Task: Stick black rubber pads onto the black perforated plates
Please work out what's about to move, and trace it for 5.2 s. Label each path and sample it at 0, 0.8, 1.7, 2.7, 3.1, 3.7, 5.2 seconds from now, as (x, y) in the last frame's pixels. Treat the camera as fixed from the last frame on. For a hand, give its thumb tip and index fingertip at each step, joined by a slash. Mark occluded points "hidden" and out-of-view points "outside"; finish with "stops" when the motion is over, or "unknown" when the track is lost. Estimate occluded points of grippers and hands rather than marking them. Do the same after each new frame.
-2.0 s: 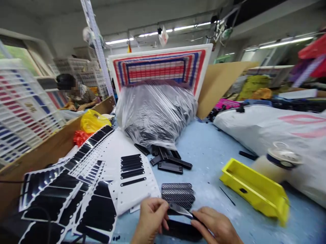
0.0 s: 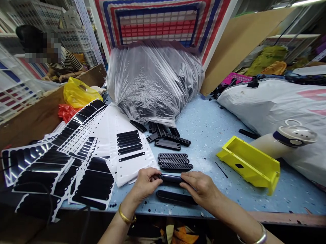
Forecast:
left hand: (160, 180)/(163, 175) (161, 180)/(164, 176) (161, 180)/(163, 176) (161, 177)/(163, 178) (164, 176)/(163, 179) (164, 174)/(163, 179) (173, 182)/(172, 174)

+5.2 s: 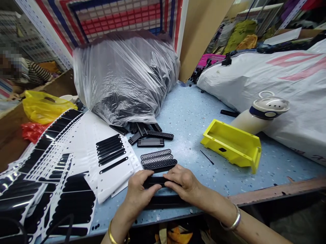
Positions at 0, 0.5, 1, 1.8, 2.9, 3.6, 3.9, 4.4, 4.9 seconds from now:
thin black pick tool: (207, 157) (207, 157) (207, 157) (207, 157) (188, 189) (180, 183) (179, 183) hidden hidden
left hand: (158, 182)/(156, 174) (159, 175)/(157, 181) (158, 175)/(157, 181) (167, 184)/(169, 184) (170, 186)/(173, 186) (170, 186)/(173, 188) (169, 186)/(173, 189) (170, 186)/(173, 188) (170, 187)/(173, 186)
right hand: (165, 182)/(160, 178) (164, 183)/(160, 179) (186, 184)/(183, 179) (178, 182)/(174, 181) (195, 190)/(187, 187) (187, 181)/(183, 191) (186, 181)/(186, 194) (180, 179)/(179, 183) (177, 179)/(175, 176)

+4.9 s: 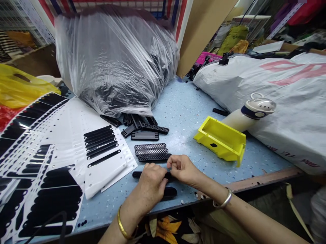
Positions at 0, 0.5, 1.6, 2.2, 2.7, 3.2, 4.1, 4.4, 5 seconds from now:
left hand: (164, 180)/(167, 179) (165, 179)/(167, 181) (153, 179)/(158, 181) (152, 177)/(155, 182) (152, 177)/(155, 182) (152, 176)/(155, 181) (153, 176)/(155, 181) (153, 176)/(154, 182) (132, 169)/(137, 172)
right hand: (172, 172)/(169, 169) (181, 164)/(180, 163) (170, 174)/(172, 179) (171, 172)/(174, 179) (169, 172)/(175, 179) (169, 170)/(170, 177) (159, 168)/(167, 172) (156, 169)/(165, 175) (158, 164)/(166, 170)

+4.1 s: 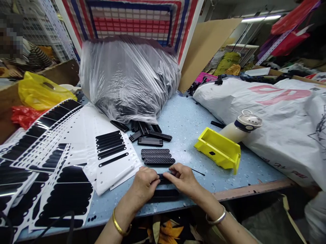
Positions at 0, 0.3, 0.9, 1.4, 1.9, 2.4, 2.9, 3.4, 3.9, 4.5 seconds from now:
black rubber pad: (161, 178) (161, 177) (155, 177) (154, 176) (154, 177) (153, 178) (156, 185) (160, 185) stops
black perforated plate: (161, 180) (161, 180) (155, 180) (154, 179) (154, 179) (153, 180) (156, 189) (160, 187) stops
black rubber pad: (114, 159) (114, 159) (114, 159) (114, 159) (114, 159) (114, 159) (114, 159) (114, 159) (115, 166) (115, 166)
left hand: (158, 178)/(159, 183) (157, 178)/(158, 184) (140, 169)/(143, 173) (143, 173)/(146, 179) (137, 169)/(142, 178) (140, 171)/(141, 181) (142, 178)/(144, 187) (109, 180)/(114, 172) (88, 185)/(92, 189) (103, 179)/(108, 176)
right hand: (164, 171)/(170, 176) (160, 173)/(168, 179) (162, 167)/(169, 173) (153, 166)/(162, 176) (151, 170)/(157, 177) (142, 170)/(151, 178) (166, 176)/(171, 185) (162, 174)/(160, 176) (131, 167)/(126, 173) (114, 177)/(115, 175)

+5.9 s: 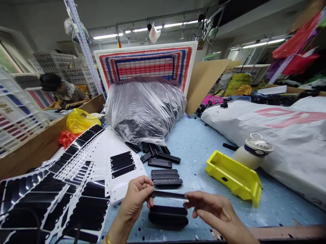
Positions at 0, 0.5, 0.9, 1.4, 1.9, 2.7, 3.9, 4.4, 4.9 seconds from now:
black rubber pad: (170, 195) (171, 193) (176, 177) (169, 192) (167, 193) stops
black perforated plate: (168, 183) (168, 183) (166, 184) (169, 196) (168, 197) (167, 197) stops
left hand: (156, 186)/(153, 187) (163, 185)/(160, 184) (153, 188)/(155, 184) (155, 196)/(158, 188) (155, 196)/(157, 190) (155, 195)/(157, 191) (157, 186)/(156, 191) stops
right hand: (193, 204)/(186, 197) (178, 196)/(175, 198) (181, 181)/(180, 182) (182, 195)/(177, 193) (178, 195)/(173, 192) (177, 194)/(172, 194) (176, 195)/(175, 199) (176, 196)/(175, 199) (175, 196)/(171, 193)

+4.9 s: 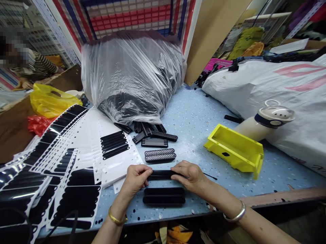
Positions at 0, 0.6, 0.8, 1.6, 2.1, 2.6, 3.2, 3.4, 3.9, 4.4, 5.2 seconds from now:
thin black pick tool: (210, 176) (210, 176) (210, 176) (210, 176) (210, 176) (206, 174) (192, 179) (190, 178) (185, 176) (183, 176) hidden
left hand: (154, 170)/(153, 173) (155, 170)/(153, 173) (155, 170)/(153, 172) (154, 171)/(153, 173) (154, 171)/(154, 173) (152, 171)/(153, 169) (173, 177)/(174, 178) (174, 177)/(174, 178) (173, 179)/(173, 183) (174, 180)/(174, 183) (175, 180)/(180, 181)
right hand: (172, 175)/(168, 172) (172, 176)/(168, 173) (172, 177)/(168, 173) (173, 176)/(170, 172) (173, 173)/(173, 173) (206, 173)/(205, 172) (190, 179)/(186, 179) (186, 176)/(183, 181) (188, 175)/(186, 184) (189, 176)/(189, 188) (183, 176)/(184, 178)

